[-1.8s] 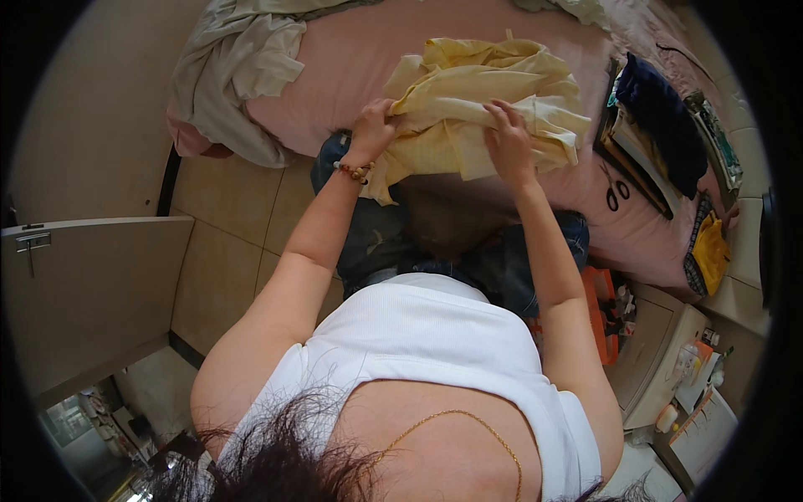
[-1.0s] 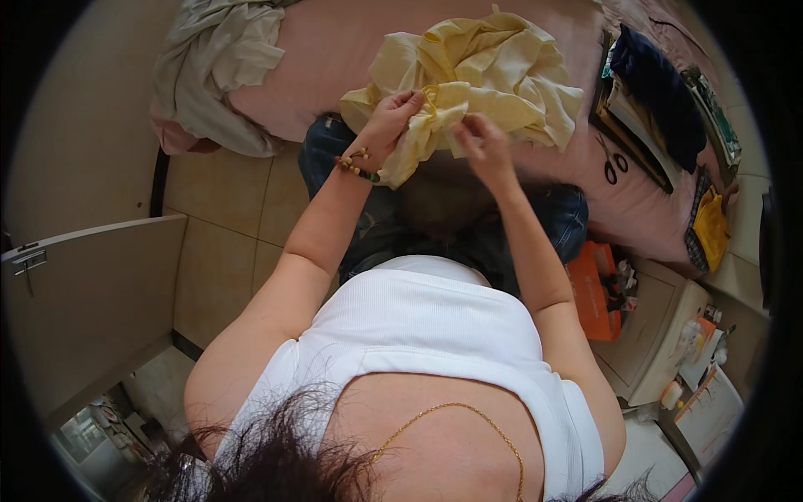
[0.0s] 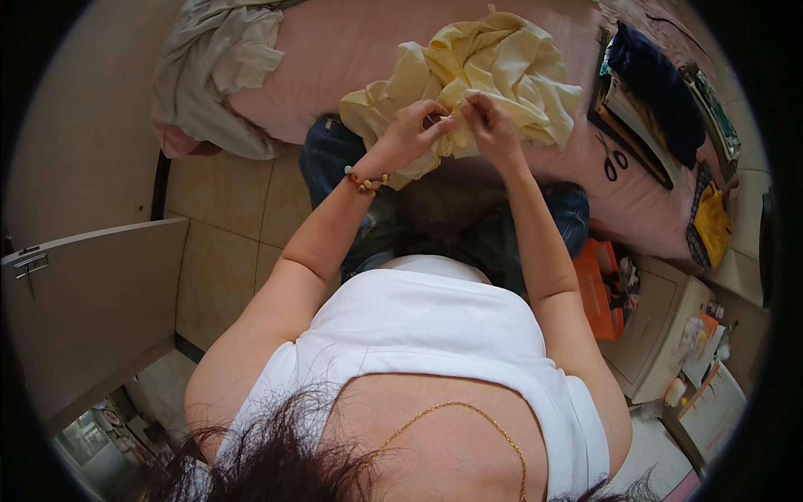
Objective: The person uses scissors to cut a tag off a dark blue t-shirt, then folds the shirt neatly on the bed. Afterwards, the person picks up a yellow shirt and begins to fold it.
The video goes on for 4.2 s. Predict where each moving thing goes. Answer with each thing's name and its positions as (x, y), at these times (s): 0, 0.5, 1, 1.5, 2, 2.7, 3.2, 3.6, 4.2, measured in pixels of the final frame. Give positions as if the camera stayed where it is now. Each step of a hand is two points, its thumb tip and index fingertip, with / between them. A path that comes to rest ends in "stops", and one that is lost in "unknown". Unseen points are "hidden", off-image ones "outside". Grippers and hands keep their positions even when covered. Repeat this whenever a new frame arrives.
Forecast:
left hand: (453, 126)/(447, 116) (447, 127)/(438, 119) (418, 119)/(415, 117) (412, 120)/(409, 120) (440, 136)/(439, 124) (442, 137)/(442, 129) (444, 142)/(441, 130) (445, 142)/(443, 130) (445, 135)/(442, 127)
right hand: (461, 108)/(461, 106) (453, 119)/(458, 123) (472, 131)/(476, 129) (450, 136)/(465, 125) (457, 133)/(451, 132) (450, 136)/(459, 140) (450, 137)/(452, 131) (451, 135)/(451, 128) (453, 130)/(453, 130)

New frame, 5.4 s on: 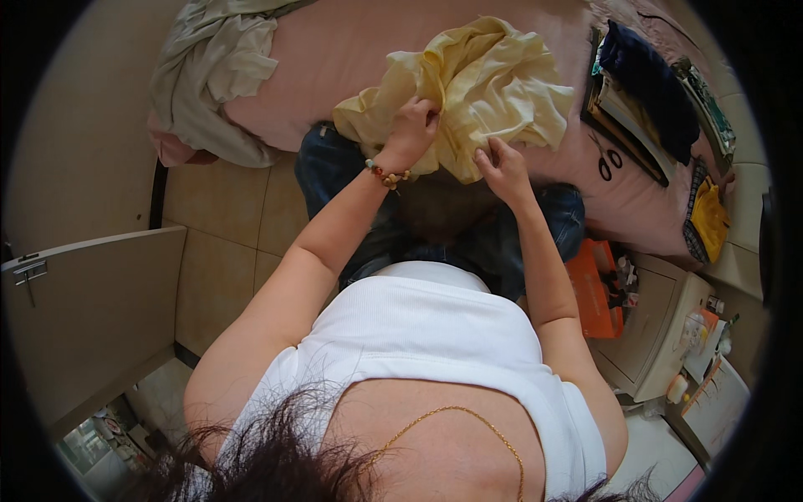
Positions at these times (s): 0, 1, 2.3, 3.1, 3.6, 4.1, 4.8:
yellow shirt: (467, 92) (468, 90) (465, 91) (466, 91) (449, 98) (442, 96) outside
left hand: (440, 119)/(437, 107) (453, 127)/(443, 114) (451, 125)/(446, 116) (452, 125)/(444, 118) (354, 70)/(357, 69) (370, 72)/(356, 48) outside
right hand: (476, 147)/(484, 149) (457, 125)/(461, 126) (459, 122)/(456, 122) (458, 117)/(456, 115) (529, 106)/(530, 103) (511, 74)/(517, 55) (565, 7)/outside

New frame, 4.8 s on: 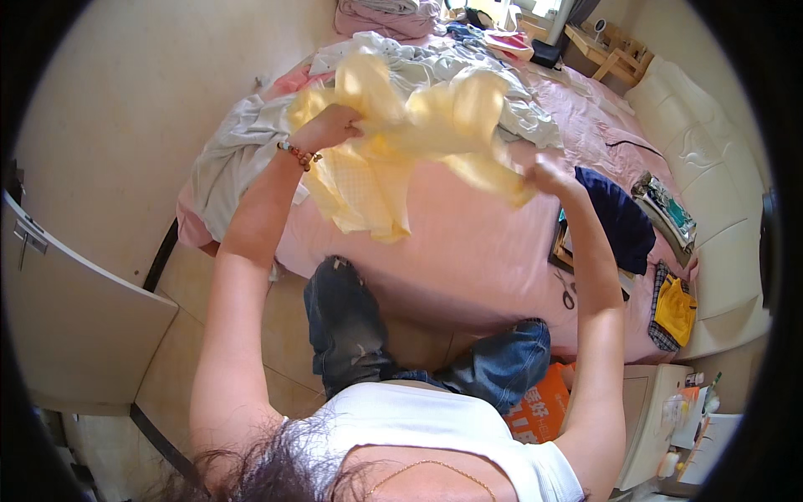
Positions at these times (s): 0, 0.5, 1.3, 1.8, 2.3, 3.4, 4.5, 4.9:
yellow shirt: (408, 136) (426, 175) (458, 130) (450, 195) (450, 200) (444, 204) (442, 212) (438, 216)
left hand: (357, 112)/(356, 104) (351, 121)/(346, 119) (351, 113)/(345, 107) (392, 225)/(391, 217) (391, 237)/(391, 231) (438, 218)/(430, 191) (408, 223)/(419, 219) (385, 231)/(398, 228)
right hand: (541, 162)/(535, 154) (549, 168)/(546, 168) (556, 175)/(551, 161) (433, 250)/(437, 221) (446, 219)/(435, 225) (460, 216)/(436, 213) (440, 225)/(427, 233) (463, 219)/(451, 223)

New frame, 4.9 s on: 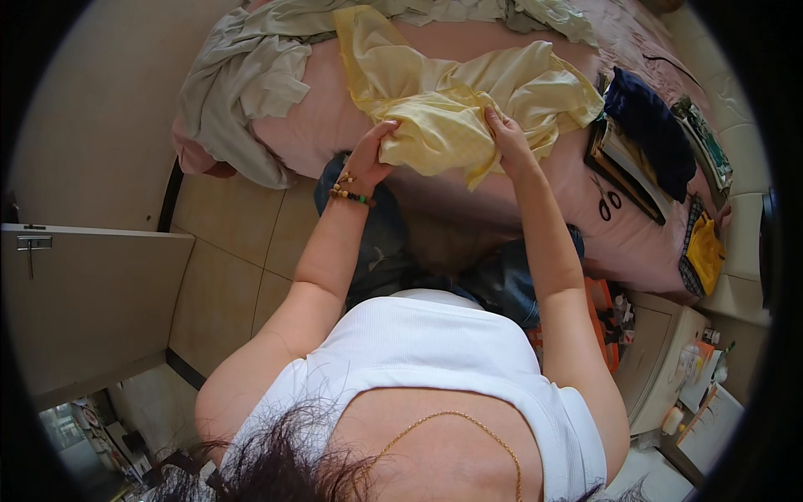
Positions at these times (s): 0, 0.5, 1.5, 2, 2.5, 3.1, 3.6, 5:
yellow shirt: (458, 103) (458, 102) (473, 97) (470, 83) (491, 85) (483, 108) (481, 106) (470, 112)
left hand: (397, 121)/(412, 117) (336, 108)/(340, 101) (412, 116)/(413, 103) (454, 119)/(458, 83) (514, 103)/(512, 98) (490, 109)/(487, 100) (508, 104)/(512, 104) (490, 121)/(497, 120)
right hand: (487, 106)/(473, 111) (506, 107)/(492, 108) (501, 122)/(491, 122) (515, 132)/(526, 109) (537, 132)/(557, 114) (545, 103)/(535, 106) (534, 111)/(528, 105) (521, 130)/(515, 121)

